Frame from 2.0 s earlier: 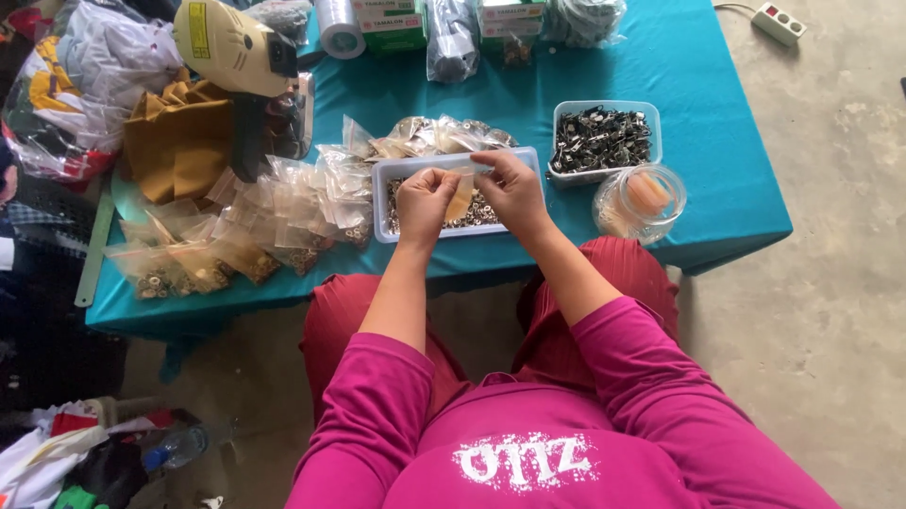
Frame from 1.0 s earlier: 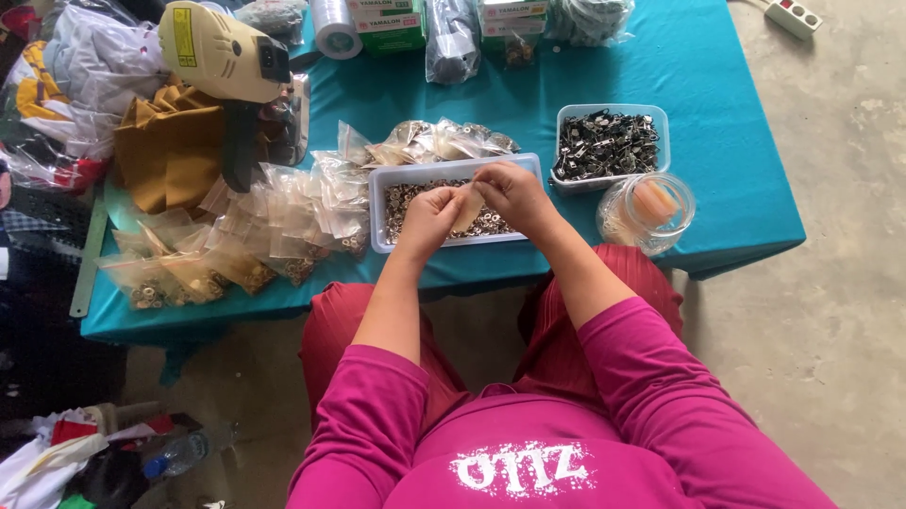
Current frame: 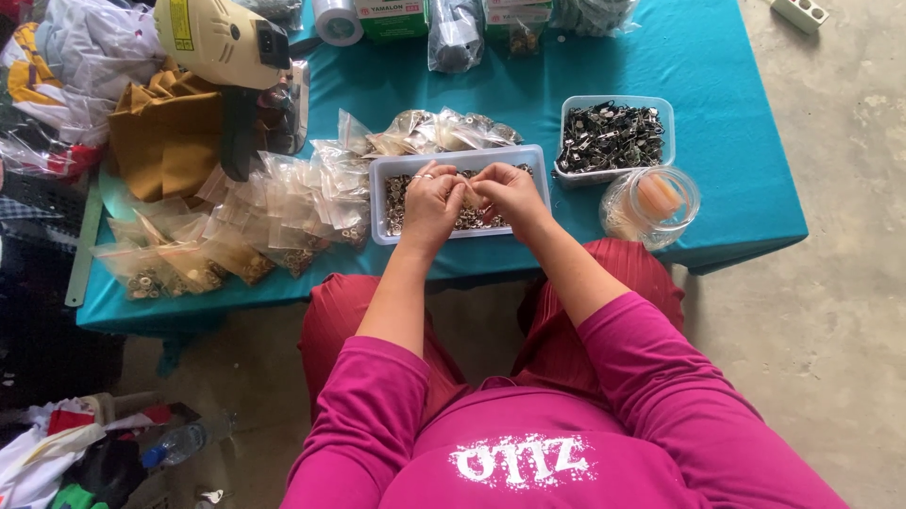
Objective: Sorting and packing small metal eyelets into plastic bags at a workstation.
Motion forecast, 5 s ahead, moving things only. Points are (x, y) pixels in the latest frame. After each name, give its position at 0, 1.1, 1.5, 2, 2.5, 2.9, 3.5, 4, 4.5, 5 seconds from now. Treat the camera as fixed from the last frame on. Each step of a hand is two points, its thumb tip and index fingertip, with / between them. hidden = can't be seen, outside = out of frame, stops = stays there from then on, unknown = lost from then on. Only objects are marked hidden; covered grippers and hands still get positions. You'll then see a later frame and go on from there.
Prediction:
small amber-tinted zip bag: (469, 197) (457, 212) (469, 221) (465, 211) (419, 170) (418, 170) (430, 172) (448, 187) (454, 191) (455, 193)
left hand: (467, 183)/(466, 187) (454, 172)/(470, 182) (480, 211)/(495, 205) (485, 230)/(485, 201) (430, 163)/(412, 136) (428, 162)/(407, 136) (453, 182)/(428, 148) (461, 201)/(448, 167) (462, 206)/(452, 174) (463, 207)/(455, 176)
right hand: (473, 186)/(471, 183) (489, 203)/(479, 206) (493, 211)/(477, 216) (486, 216)/(479, 214) (449, 206)/(442, 203) (465, 220)/(470, 219) (488, 219)/(478, 205) (486, 191)/(481, 177) (483, 189)/(478, 170) (488, 186)/(484, 170)

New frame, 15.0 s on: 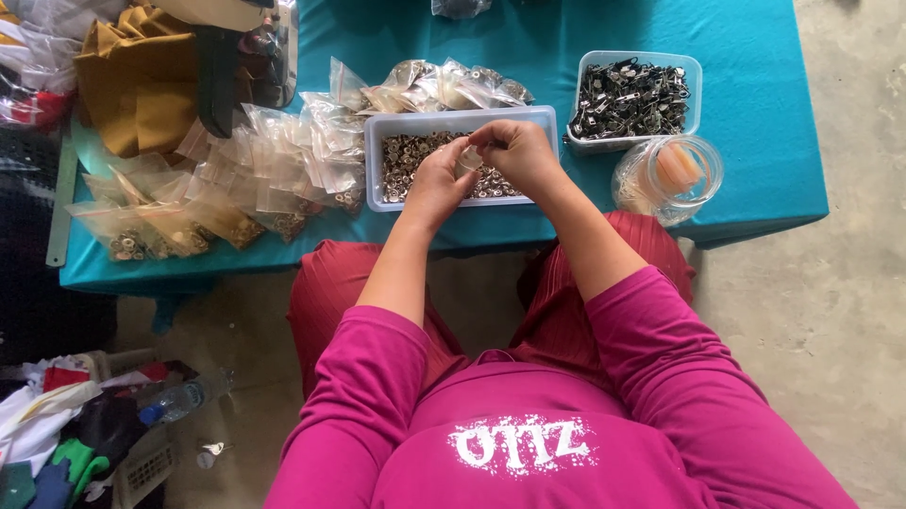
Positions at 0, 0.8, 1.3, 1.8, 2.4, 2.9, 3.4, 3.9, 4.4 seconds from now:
small amber-tinted zip bag: (469, 161) hidden hidden (455, 145) (465, 148) (466, 148) (535, 36) (500, 79) (500, 79)
handful of metal eyelets: hidden hidden hidden hidden (465, 168) (469, 168) (529, 52) (504, 85) (504, 85)
left hand: (477, 176)/(476, 141) (478, 168)/(478, 147) (476, 170)/(473, 155) (469, 146)/(458, 117) (457, 126)/(459, 113) (473, 138)/(473, 129) (455, 136)/(447, 111) (455, 140)/(451, 118) (466, 142)/(463, 122)
right hand: (484, 153)/(470, 137) (463, 154)/(440, 127) (480, 161)/(428, 127) (481, 152)/(475, 105) (469, 130)/(452, 121) (473, 114)/(465, 119) (546, 19)/(539, 28) (516, 46)/(515, 47) (713, 125)/(715, 126)

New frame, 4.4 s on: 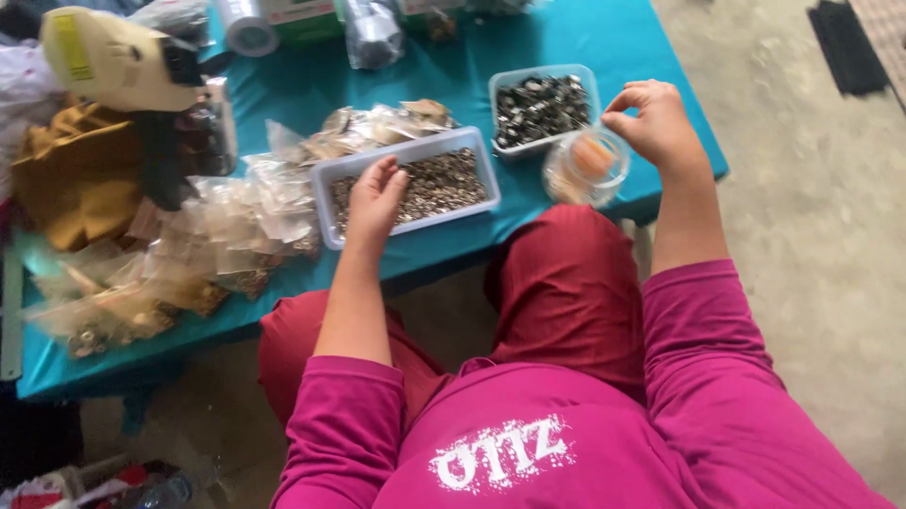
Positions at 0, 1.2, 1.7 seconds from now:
small clear zip bag: (595, 150) (600, 145) (526, 187)
left hand: (403, 174)/(397, 158) (428, 184)/(424, 167) (461, 186)/(462, 158)
right hand: (602, 120)/(604, 120) (629, 128)/(626, 130) (548, 156)/(546, 158)

